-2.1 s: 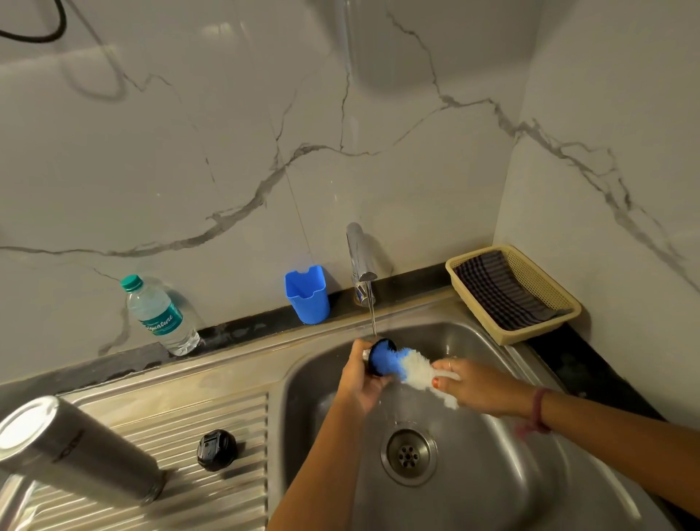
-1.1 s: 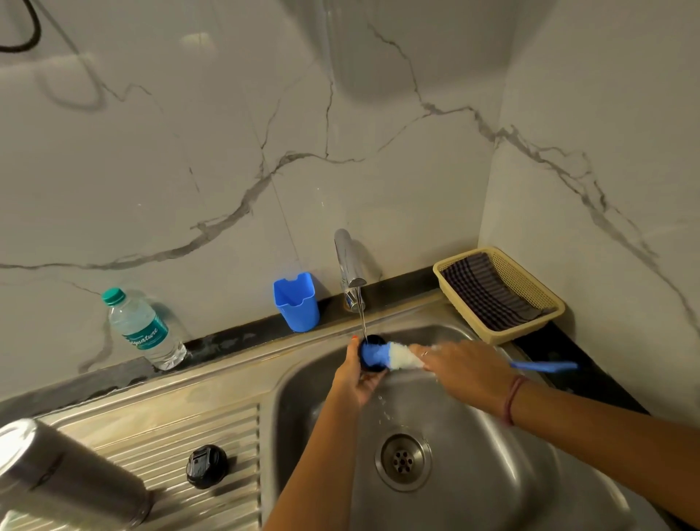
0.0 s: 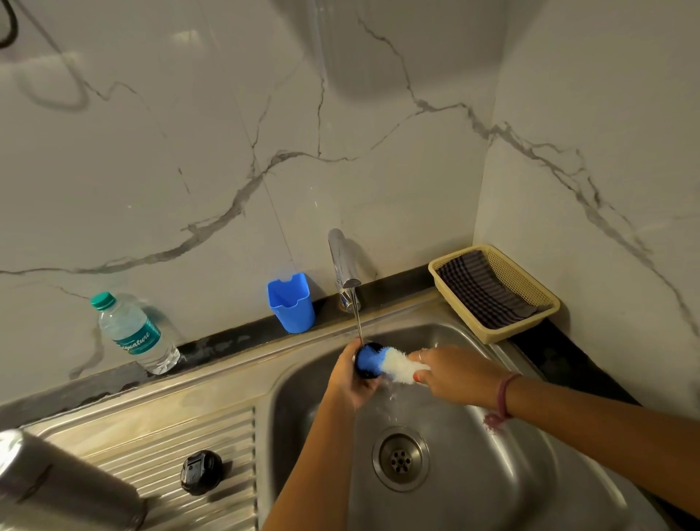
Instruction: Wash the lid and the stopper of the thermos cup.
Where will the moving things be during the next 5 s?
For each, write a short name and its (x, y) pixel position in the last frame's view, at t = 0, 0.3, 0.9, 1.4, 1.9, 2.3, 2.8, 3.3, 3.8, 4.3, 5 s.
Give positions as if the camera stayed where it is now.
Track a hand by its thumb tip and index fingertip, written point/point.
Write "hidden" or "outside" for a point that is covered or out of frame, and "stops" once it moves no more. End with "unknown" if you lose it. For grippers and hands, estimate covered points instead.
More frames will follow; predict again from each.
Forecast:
steel thermos lid: (367, 360) (365, 356) (353, 358) (361, 382) (369, 371) (366, 363) (364, 364) (356, 362) (359, 350) (360, 354) (365, 356)
blue and white bottle brush: (405, 368) (400, 365) (450, 375) (460, 392) (402, 377) (396, 367) (393, 371) (393, 369) (391, 357) (392, 363) (404, 368)
left hand: (364, 343)/(380, 350) (363, 341)/(370, 346) (351, 345)/(354, 352) (353, 378)/(359, 376) (357, 370)/(370, 367) (355, 362)/(367, 361) (356, 359)/(368, 356) (344, 358)/(355, 355) (353, 352)/(365, 350) (345, 336)/(366, 340) (348, 345)/(371, 345)
right hand: (418, 373)/(411, 364) (418, 370)/(410, 354) (466, 379)/(456, 372) (472, 408)/(467, 383) (433, 401)/(407, 354) (429, 398)/(402, 348) (422, 399)/(395, 349) (429, 397)/(400, 348) (419, 386)/(399, 338) (421, 395)/(399, 345) (424, 393)/(411, 345)

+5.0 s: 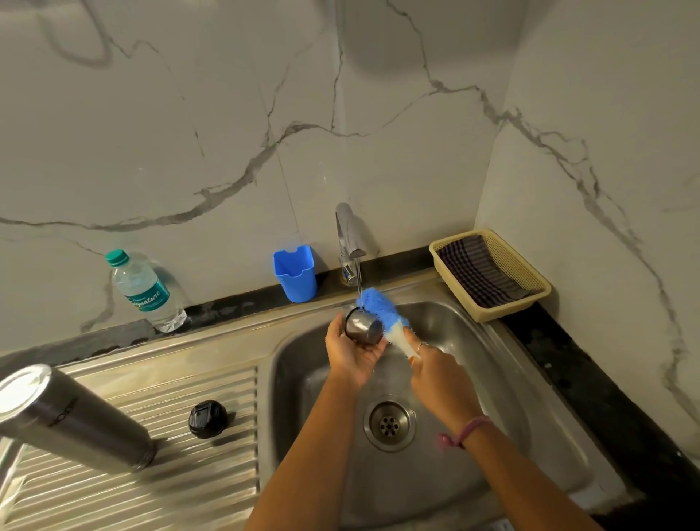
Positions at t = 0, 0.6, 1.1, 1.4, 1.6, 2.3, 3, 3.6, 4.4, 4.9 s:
blue and white bottle brush: (400, 337) (401, 337) (387, 337) (383, 332) (398, 324) (386, 336) (383, 339) (394, 337) (402, 353) (413, 346)
left hand: (348, 314)/(369, 316) (349, 308)/(362, 310) (348, 312)/(360, 311) (351, 316)/(360, 315) (352, 318)/(362, 316) (349, 316)/(360, 319) (350, 318)/(364, 319) (351, 324)/(378, 328) (343, 318)/(369, 323) (361, 312)/(369, 322)
right hand: (417, 360)/(408, 317) (411, 352)/(407, 319) (400, 357)/(396, 321) (404, 359)/(394, 314) (418, 350)/(409, 305) (404, 361)/(398, 317) (396, 359)/(392, 321) (405, 357)/(404, 319) (421, 393)/(410, 345) (429, 368)/(425, 328)

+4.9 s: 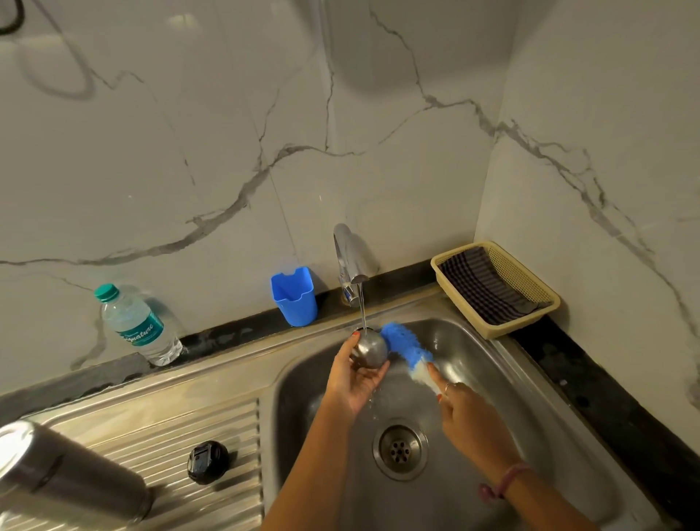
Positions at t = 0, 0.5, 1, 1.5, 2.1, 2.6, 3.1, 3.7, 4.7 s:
steel thermos lid: (369, 347) (363, 345) (361, 345) (365, 347) (365, 342) (373, 348) (369, 345) (374, 345) (371, 328)
blue and white bottle brush: (422, 370) (409, 369) (407, 367) (406, 361) (415, 366) (442, 371) (438, 377) (448, 381) (447, 372)
left hand: (365, 336)/(374, 345) (358, 336)/(367, 342) (337, 335)/(373, 344) (352, 342)/(379, 341) (355, 337)/(380, 343) (364, 339)/(385, 343) (360, 336)/(380, 342) (377, 344)/(366, 336) (379, 343)/(343, 290)
right hand: (441, 394)/(433, 351) (431, 396)/(418, 348) (424, 399)/(421, 352) (423, 391)/(413, 342) (434, 403)/(423, 350) (453, 401)/(462, 356) (451, 403)/(456, 360) (456, 405)/(459, 362) (457, 397)/(461, 357)

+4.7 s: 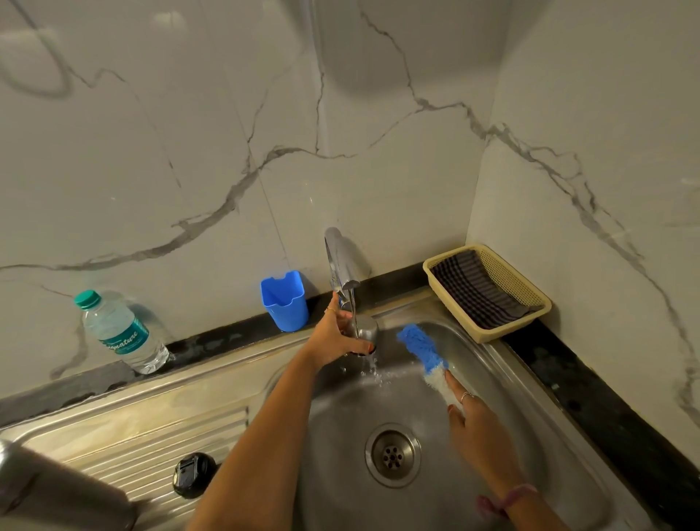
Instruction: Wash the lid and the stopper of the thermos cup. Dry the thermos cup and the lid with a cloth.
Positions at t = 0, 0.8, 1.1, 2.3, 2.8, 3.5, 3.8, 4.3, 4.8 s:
steel thermos lid: (363, 333) (365, 344) (366, 389) (329, 446) (307, 480) outside outside stops
blue and white bottle brush: (440, 378) (433, 376) (431, 384) (409, 393) (382, 407) (358, 451) (349, 435) (341, 412) (353, 449)
left hand: (371, 349)/(335, 294) (375, 364)/(348, 301) (376, 413)/(357, 359) (355, 463)/(318, 423) (326, 504)/(286, 468) outside/(173, 530) outside (239, 530)/(192, 508) (340, 443)/(352, 436)
right hand: (449, 403)/(453, 362) (439, 402)/(440, 359) (438, 415)/(436, 368) (438, 442)/(412, 400) (412, 461)/(388, 414) (370, 502)/(376, 461) (360, 494)/(366, 454) (359, 465)/(367, 412) (373, 497)/(380, 436)

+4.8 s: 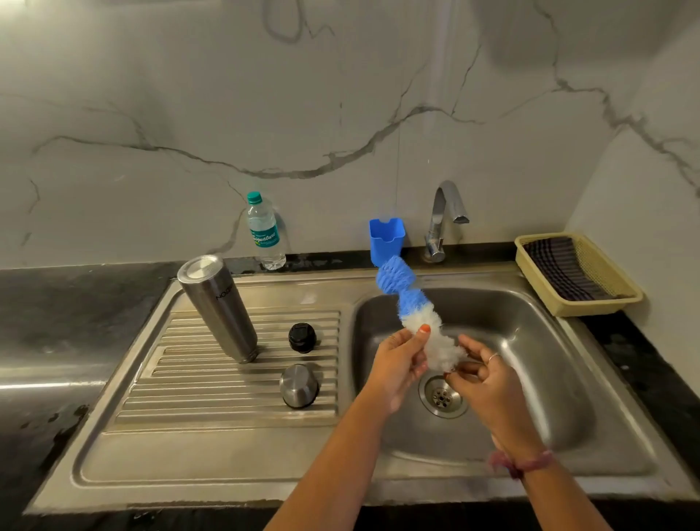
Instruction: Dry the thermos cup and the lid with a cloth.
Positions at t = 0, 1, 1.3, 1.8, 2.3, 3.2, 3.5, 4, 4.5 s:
blue and white bottle brush: (434, 340) (473, 331) (483, 280) (469, 323) (472, 321) (449, 325) (440, 295) (441, 255) (423, 166)
left hand: (427, 330)/(434, 333) (401, 359)/(397, 352) (404, 355)/(401, 349) (405, 357)/(403, 349) (408, 359)/(406, 351) (429, 302)/(422, 306) (411, 286)/(405, 290) (405, 275)/(418, 283) (398, 316)/(399, 317)
right hand: (443, 376)/(457, 339) (510, 364)/(514, 380) (512, 329)/(507, 332) (506, 346)/(506, 358) (511, 350)/(508, 360) (499, 352)/(499, 355) (496, 333)/(498, 333) (480, 234)/(477, 234) (438, 129)/(447, 122)

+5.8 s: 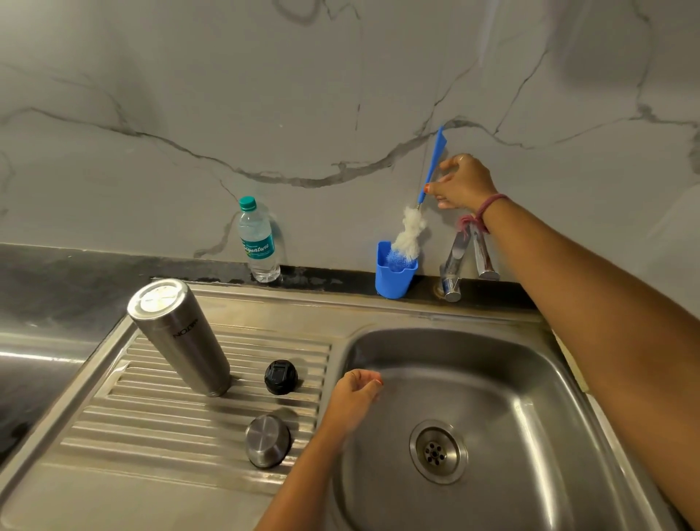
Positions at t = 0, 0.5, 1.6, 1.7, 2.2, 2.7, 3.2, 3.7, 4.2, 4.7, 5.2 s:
steel thermos body: (182, 338) (182, 338) (192, 345) (194, 343) (178, 309) (283, 295) (434, 349) (476, 393) (469, 387) (460, 385) (456, 388)
left hand: (377, 382)/(379, 381) (391, 413)/(389, 390) (199, 328)/(149, 269) (196, 327)/(148, 275) (182, 299)/(127, 254) (290, 293)/(231, 235) (455, 335)/(398, 302) (465, 367)/(445, 369) (462, 356)/(442, 359) (454, 352)/(441, 355) (450, 357)/(439, 359)
right hand: (425, 187)/(440, 167) (462, 213)/(476, 193) (386, 433)/(381, 427) (385, 434)/(380, 428) (383, 437)/(378, 432) (434, 455)/(434, 445) (577, 477)/(576, 463) (667, 384)/(662, 370) (622, 314)/(618, 301) (607, 292)/(610, 290) (604, 297)/(607, 302)

